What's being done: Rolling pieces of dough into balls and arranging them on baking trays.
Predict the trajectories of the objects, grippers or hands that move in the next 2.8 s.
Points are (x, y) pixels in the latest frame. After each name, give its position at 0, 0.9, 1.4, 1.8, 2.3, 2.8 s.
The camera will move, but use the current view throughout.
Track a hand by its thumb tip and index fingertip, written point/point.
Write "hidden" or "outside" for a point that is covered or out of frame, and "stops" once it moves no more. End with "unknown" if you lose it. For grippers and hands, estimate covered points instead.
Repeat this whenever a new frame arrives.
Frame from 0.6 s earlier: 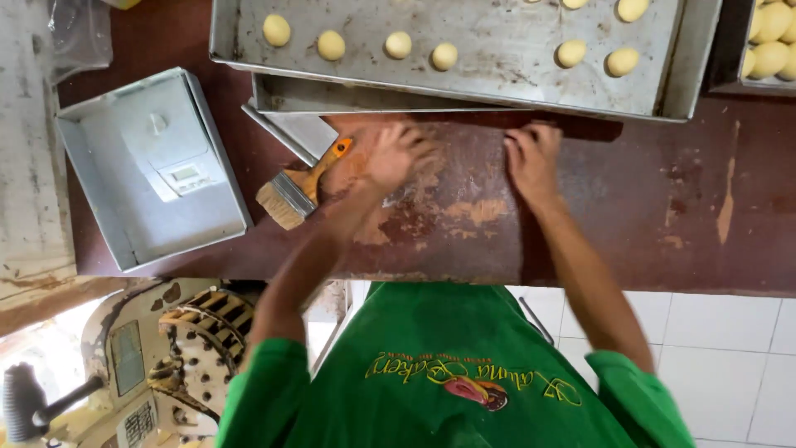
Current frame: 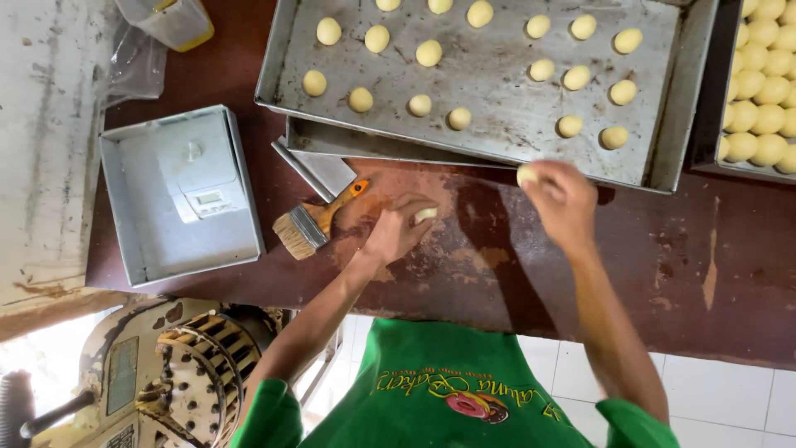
pale yellow dough ball: (527, 175) (518, 124) stops
pale yellow dough ball: (425, 215) (430, 200) (433, 201) (436, 199) (440, 200) (487, 57)
pale yellow dough ball: (570, 126) (558, 137) stops
pale yellow dough ball: (541, 70) (541, 70) (525, 73) stops
pale yellow dough ball: (480, 14) (480, 14) (480, 14) (480, 14) (475, 12) (574, 76)
left hand: (430, 222)/(434, 205) (441, 212)/(434, 187) (440, 213)/(437, 188) (442, 211)/(440, 185) (442, 209)/(446, 190) (477, 62)/(487, 45)
right hand: (526, 182)/(528, 165) (549, 148)/(560, 126) (522, 84)/(520, 67) (535, 28)/(537, 10) (481, 36)/(466, 18) (570, 87)/(577, 61)

